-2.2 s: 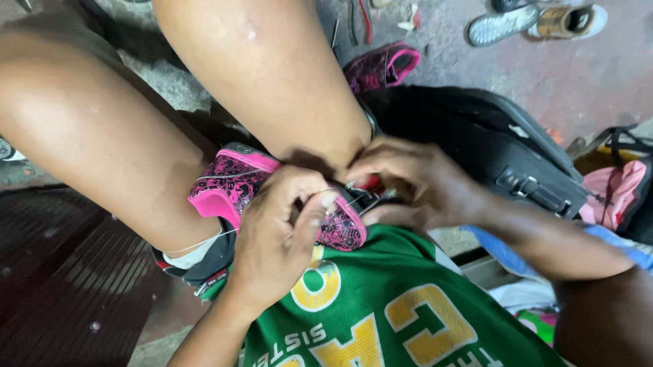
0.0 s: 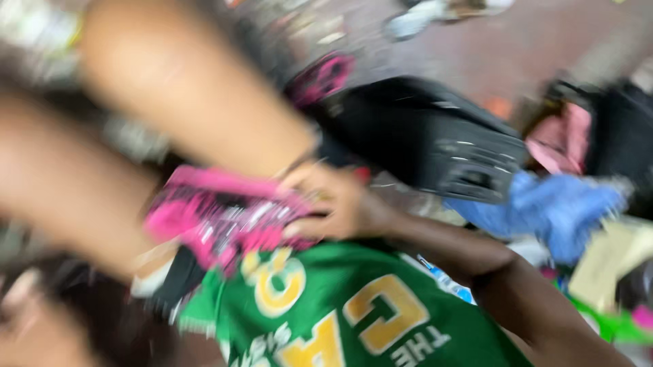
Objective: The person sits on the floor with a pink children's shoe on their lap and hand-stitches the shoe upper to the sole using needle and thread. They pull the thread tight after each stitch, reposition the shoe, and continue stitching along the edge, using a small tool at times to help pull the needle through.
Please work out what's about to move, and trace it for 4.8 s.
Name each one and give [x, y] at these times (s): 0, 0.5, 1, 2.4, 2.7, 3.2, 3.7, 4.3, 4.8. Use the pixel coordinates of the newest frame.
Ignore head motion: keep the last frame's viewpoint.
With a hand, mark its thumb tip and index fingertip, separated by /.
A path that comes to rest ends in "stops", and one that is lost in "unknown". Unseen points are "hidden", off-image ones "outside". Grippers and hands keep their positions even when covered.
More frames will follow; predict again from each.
pink and black patterned children's shoe: [235, 214] [226, 217] [223, 214] [213, 208] [217, 206] [201, 210] [200, 210] [204, 211] [198, 211]
stitching awl with brass-colored handle: hidden hidden [307, 190] [279, 172] [281, 169] [278, 189] [276, 205] [268, 209] [277, 198]
white stitching thread: hidden [293, 196] [287, 203] [120, 257] [259, 175] stops
left hand: [63, 270]/[42, 256] [206, 244]/[187, 241] [199, 244]/[184, 258] [244, 254]/[206, 217] [259, 221]/[248, 209] [250, 236]/[238, 223] [252, 237]/[237, 221] [262, 239]/[235, 222] [257, 238]/[234, 226]
right hand: [289, 235]/[281, 187] [323, 186]/[280, 150] [318, 195]/[315, 186] [273, 187]/[285, 192] [277, 177]/[282, 187] [311, 189]/[289, 181] [312, 205]/[279, 198] [298, 204]/[279, 203] [286, 208]/[277, 206]

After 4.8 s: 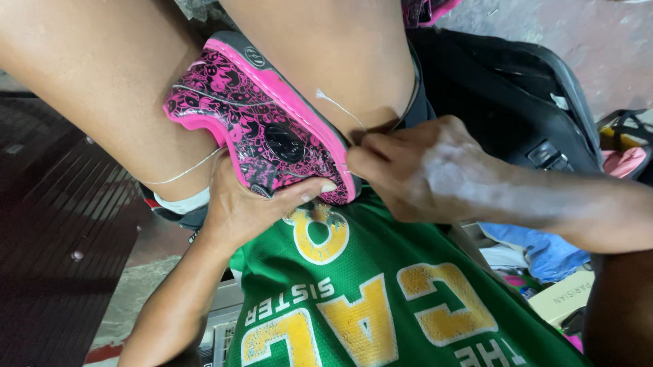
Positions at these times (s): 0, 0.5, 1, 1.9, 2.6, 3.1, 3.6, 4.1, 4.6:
pink and black patterned children's shoe: [265, 124] [280, 129] [259, 101] [280, 128] [282, 131] [288, 133] [285, 132] [280, 131] [276, 131]
stitching awl with brass-colored handle: [385, 155] [403, 146] [421, 137] [421, 137] [378, 156] [383, 155] [385, 150] [379, 156] [373, 162]
white stitching thread: [352, 115] [348, 104] [354, 103] [171, 162] [169, 164] [164, 165] [163, 163] [168, 165] [173, 165]
left hand: [327, 186]/[301, 159] [220, 198]/[202, 183] [241, 174]/[220, 147] [256, 153]/[255, 141] [293, 166]/[294, 149] [294, 182]/[293, 179] [291, 186]/[297, 168] [300, 195]/[294, 168] [298, 186]/[289, 160]
right hand: [378, 165]/[371, 161] [389, 156]/[394, 152] [298, 185]/[280, 157] [304, 239]/[300, 224] [380, 167]/[388, 155] [394, 161]/[402, 156] [388, 172]/[413, 150] [401, 178]/[401, 159] [385, 170]/[384, 154]

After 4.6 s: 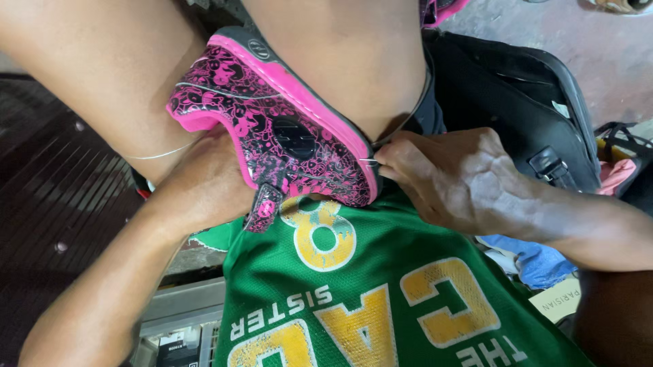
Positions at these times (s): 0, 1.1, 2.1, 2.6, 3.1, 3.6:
pink and black patterned children's shoe: [276, 124] [283, 125] [276, 112] [281, 113] [274, 109] [286, 106]
stitching awl with brass-colored handle: [377, 161] [393, 148] [420, 157] [419, 160] [415, 162] [411, 163]
white stitching thread: [161, 155] [159, 146] [183, 147] [382, 153] [377, 154] [370, 159]
left hand: [296, 183]/[287, 156] [287, 179]/[292, 155] [367, 151]/[373, 132] [354, 162]/[366, 147] [338, 162]/[355, 142] [332, 173]/[341, 151]
right hand: [390, 171]/[391, 153] [389, 156]/[424, 138] [405, 178]/[443, 151] [407, 170]/[401, 167] [412, 178]/[415, 177] [418, 164]/[417, 164]

